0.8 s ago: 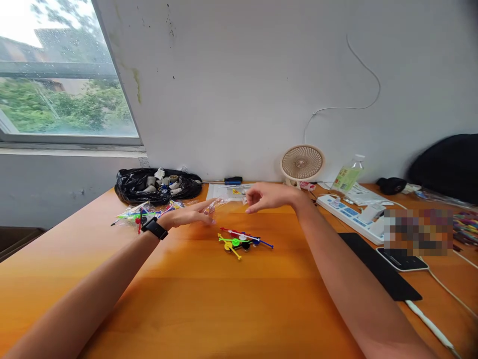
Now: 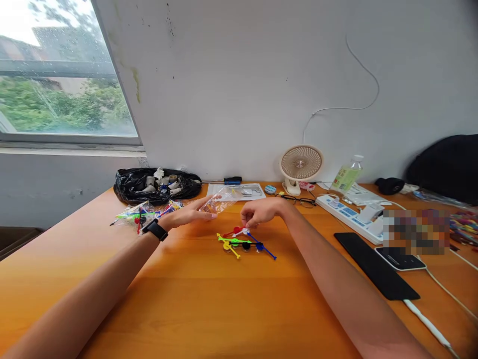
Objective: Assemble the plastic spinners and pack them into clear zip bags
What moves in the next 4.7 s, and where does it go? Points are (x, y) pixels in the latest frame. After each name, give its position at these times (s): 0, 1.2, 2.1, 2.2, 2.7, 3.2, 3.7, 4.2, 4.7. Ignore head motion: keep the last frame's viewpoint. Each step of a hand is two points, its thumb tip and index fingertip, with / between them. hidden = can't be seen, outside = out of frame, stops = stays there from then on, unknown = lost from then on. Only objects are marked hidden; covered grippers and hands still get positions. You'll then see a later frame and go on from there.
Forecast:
clear zip bag: (218, 202) (232, 204) (222, 199) (222, 199) (223, 198) (222, 202) (222, 207) (222, 206) (222, 200)
red and white plastic spinners: (240, 231) (237, 201) (224, 205) (224, 205) (225, 213) (221, 217) stops
left hand: (217, 216)/(223, 197) (231, 224)/(230, 191) (228, 212)/(226, 184) (229, 212)/(226, 184) (234, 223)/(237, 205) (232, 219)/(229, 215) (232, 220)/(231, 210) (232, 219)/(231, 207) (231, 222)/(230, 212)
right hand: (249, 231)/(249, 229) (246, 194)/(241, 196) (238, 197)/(237, 195) (241, 196)/(236, 197) (240, 182)/(236, 186) (232, 188)/(228, 186) (231, 204)/(225, 200) (238, 200)/(225, 188) (233, 185)/(229, 183)

